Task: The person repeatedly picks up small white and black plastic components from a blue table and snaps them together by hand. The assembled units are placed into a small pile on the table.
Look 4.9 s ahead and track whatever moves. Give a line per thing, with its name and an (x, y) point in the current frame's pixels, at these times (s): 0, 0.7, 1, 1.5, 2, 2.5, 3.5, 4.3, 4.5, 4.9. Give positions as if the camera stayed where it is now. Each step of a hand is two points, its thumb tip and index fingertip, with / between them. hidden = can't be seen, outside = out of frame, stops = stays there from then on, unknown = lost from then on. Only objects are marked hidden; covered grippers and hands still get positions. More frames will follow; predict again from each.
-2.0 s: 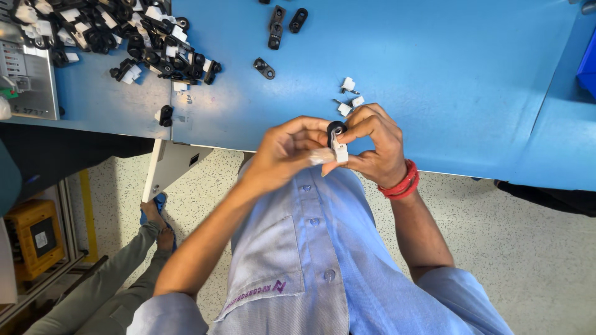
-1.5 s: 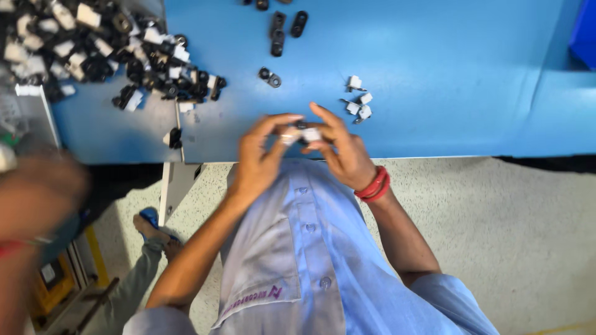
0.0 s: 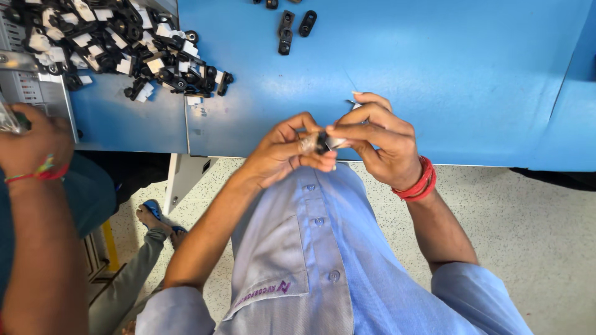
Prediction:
black oval plastic link: (322, 142) (334, 152) (330, 126) (332, 135) (332, 131) (345, 141) (336, 141) (350, 122) (348, 120) (342, 120)
white plastic clip with metal tab: (336, 142) (348, 140) (338, 130) (341, 143) (341, 141) (358, 151) (341, 160) (347, 140) (348, 136) (343, 135)
left hand: (310, 140)/(315, 137) (324, 135)/(328, 137) (317, 141)/(312, 138) (327, 139)/(334, 134) (323, 139)/(329, 134) (320, 136)/(328, 137) (326, 141)/(330, 131) (329, 129)/(332, 126) (322, 127)/(329, 122) (323, 116)/(328, 125)
right hand: (341, 138)/(333, 129) (343, 138)/(341, 127) (340, 137)/(338, 116) (336, 146)/(355, 130) (339, 146)/(359, 131) (338, 150)/(372, 144) (329, 168)/(346, 148) (330, 149)/(357, 131) (329, 143)/(358, 128) (328, 140)/(351, 125)

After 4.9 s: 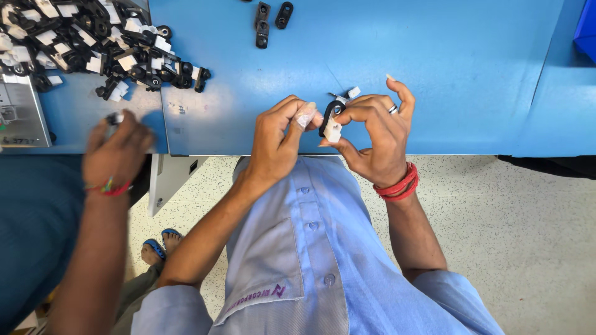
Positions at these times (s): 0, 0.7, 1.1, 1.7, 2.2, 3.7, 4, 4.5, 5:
black oval plastic link: (331, 116) hidden hidden (229, 74) stops
white plastic clip with metal tab: (332, 131) (267, 99) (223, 77) stops
black oval plastic link: (262, 36) (262, 36) (281, 31) (343, 128) (328, 164) (317, 137) (321, 134) (305, 137) (303, 144)
white plastic clip with metal tab: (354, 92) (354, 92) (380, 81) (360, 115) (347, 154) (328, 144) (333, 144) (316, 156) (310, 163)
left hand: (312, 112)/(317, 120) (258, 106)/(237, 68) (265, 51)/(264, 35) (302, 123)/(305, 115) (306, 140)/(320, 153) (311, 135)/(309, 134) (313, 136)/(315, 134) (307, 132)/(310, 129) (302, 153)/(311, 132)
right hand: (318, 136)/(340, 121) (367, 102)/(379, 85) (350, 85)/(360, 73) (325, 120)/(332, 103) (336, 148)/(339, 146) (317, 153)/(346, 132) (321, 145)/(344, 129) (309, 165)/(321, 139) (305, 172)/(320, 141)

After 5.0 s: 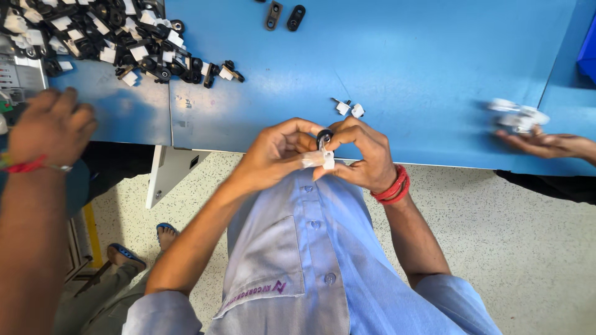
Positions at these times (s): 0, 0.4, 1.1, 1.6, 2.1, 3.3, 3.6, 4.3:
black oval plastic link: (323, 140) (328, 122) (284, 108) (272, 108) (260, 108) stops
white plastic clip with metal tab: (328, 160) (335, 138) (288, 106) (279, 108) (268, 111) stops
black oval plastic link: (295, 18) (295, 18) (295, 18) (295, 18) (339, 112) (346, 119) (344, 128) (337, 136)
white plastic clip with metal tab: (357, 111) (357, 111) (357, 111) (364, 112) (351, 115) (354, 125) (347, 138) (352, 148)
left hand: (312, 153)/(323, 133) (309, 134)/(317, 122) (279, 123)/(279, 102) (293, 55)/(291, 28) (327, 125)/(333, 98) (326, 140)/(321, 123) (324, 139)/(326, 132) (314, 138)/(323, 133)
right hand: (314, 172)/(331, 143) (316, 152)/(338, 127) (322, 131)/(332, 100) (350, 118)/(364, 105) (353, 118)/(354, 104) (341, 138)/(349, 114) (330, 143)/(353, 129) (336, 141)/(355, 137)

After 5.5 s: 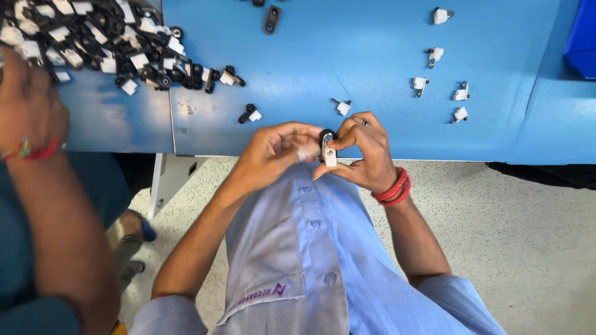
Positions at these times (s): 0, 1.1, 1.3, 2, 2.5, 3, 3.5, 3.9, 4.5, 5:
black oval plastic link: (326, 140) (284, 119) (208, 95) (218, 102) stops
white plastic clip with metal tab: (330, 156) (295, 115) (221, 94) (234, 95) stops
black oval plastic link: (271, 20) (271, 20) (271, 20) (323, 61) (335, 140) (332, 118) (331, 127) (345, 124) (320, 123) (330, 122)
white plastic clip with metal tab: (343, 108) (343, 108) (343, 108) (364, 98) (359, 131) (339, 121) (337, 136) (356, 134) (324, 142) (335, 143)
left hand: (311, 149)/(321, 134) (269, 129)/(270, 112) (219, 118)/(213, 101) (306, 77)/(307, 46) (318, 126)/(324, 131) (317, 140)/(312, 128) (322, 134)/(327, 130) (324, 134)/(328, 130) (312, 118)/(314, 118) (319, 121)/(322, 121)
right hand: (314, 178)/(337, 148) (304, 136)/(314, 105) (314, 121)/(335, 93) (345, 110)/(356, 91) (344, 138)/(341, 123) (332, 131)/(332, 107) (324, 147)/(344, 127) (338, 135)/(358, 127) (315, 149)/(331, 126) (322, 148)/(337, 127)

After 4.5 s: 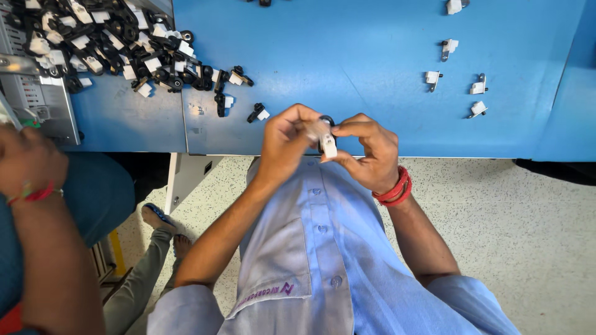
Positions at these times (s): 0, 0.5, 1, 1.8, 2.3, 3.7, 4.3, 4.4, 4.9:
black oval plastic link: (326, 127) (336, 125) (357, 117) (244, 93) (225, 116) stops
white plastic clip with metal tab: (329, 146) (340, 146) (355, 138) (252, 87) hidden (228, 108) stops
white plastic clip with metal tab: (478, 108) (478, 108) (478, 108) (478, 108) (478, 108) (478, 108) (478, 108) (478, 108) (367, 96)
white plastic clip with metal tab: (432, 78) (432, 78) (432, 78) (432, 78) (442, 41) (322, 121) stops
white plastic clip with metal tab: (450, 47) (450, 47) (450, 47) (450, 47) (449, 21) (327, 101) stops
white plastic clip with metal tab: (454, 6) (454, 6) (454, 6) (461, 16) (463, 19) (321, 91) stops
bunch of black plastic links: outside outside outside outside outside (288, 42) (283, 37) stops
left hand: (320, 121)/(322, 120) (327, 123)/(330, 123) (337, 127)/(346, 105) (261, 109)/(248, 94) (273, 70)/(263, 56) (273, 36)/(267, 18) (264, 9)/outside (277, 0)/outside outside
right hand: (322, 152)/(338, 129) (329, 151)/(345, 130) (343, 146)/(364, 123) (441, 104)/(495, 97) (413, 34)/(445, 8) (314, 64)/(310, 29) (347, 96)/(336, 77) (346, 97)/(337, 82) (363, 98)/(373, 87)

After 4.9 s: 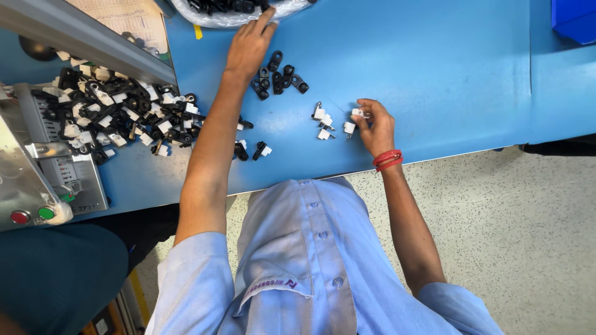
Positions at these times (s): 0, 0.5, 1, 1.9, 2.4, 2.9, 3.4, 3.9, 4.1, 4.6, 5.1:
white plastic clip with metal tab: (358, 114) (335, 107) (313, 126) (321, 139) (322, 133) (333, 136) (322, 153) (351, 147) (359, 146) (346, 128) hidden
black oval plastic link: (264, 6) (286, 82) (309, 138) (309, 134) (309, 133) (313, 129) (312, 141) (345, 132) (353, 127) (337, 128) hidden
left hand: (265, 37)/(272, 23) (277, 87)/(274, 69) (296, 138)/(298, 131) (300, 144)/(301, 126) (294, 146)/(299, 137) (293, 137)/(301, 133) (302, 132)/(306, 133) (330, 141)/(334, 128) (343, 143)/(343, 125) (330, 141)/(323, 122) (267, 132)/(267, 115)
right hand: (353, 116)/(359, 104) (332, 112)/(337, 98) (312, 133)/(313, 118) (314, 147)/(320, 125) (306, 140)/(323, 124) (308, 139)/(326, 128) (309, 162)/(318, 139) (341, 155)/(352, 129) (353, 153)/(363, 125) (355, 128)/(352, 101) (353, 142)/(360, 122)

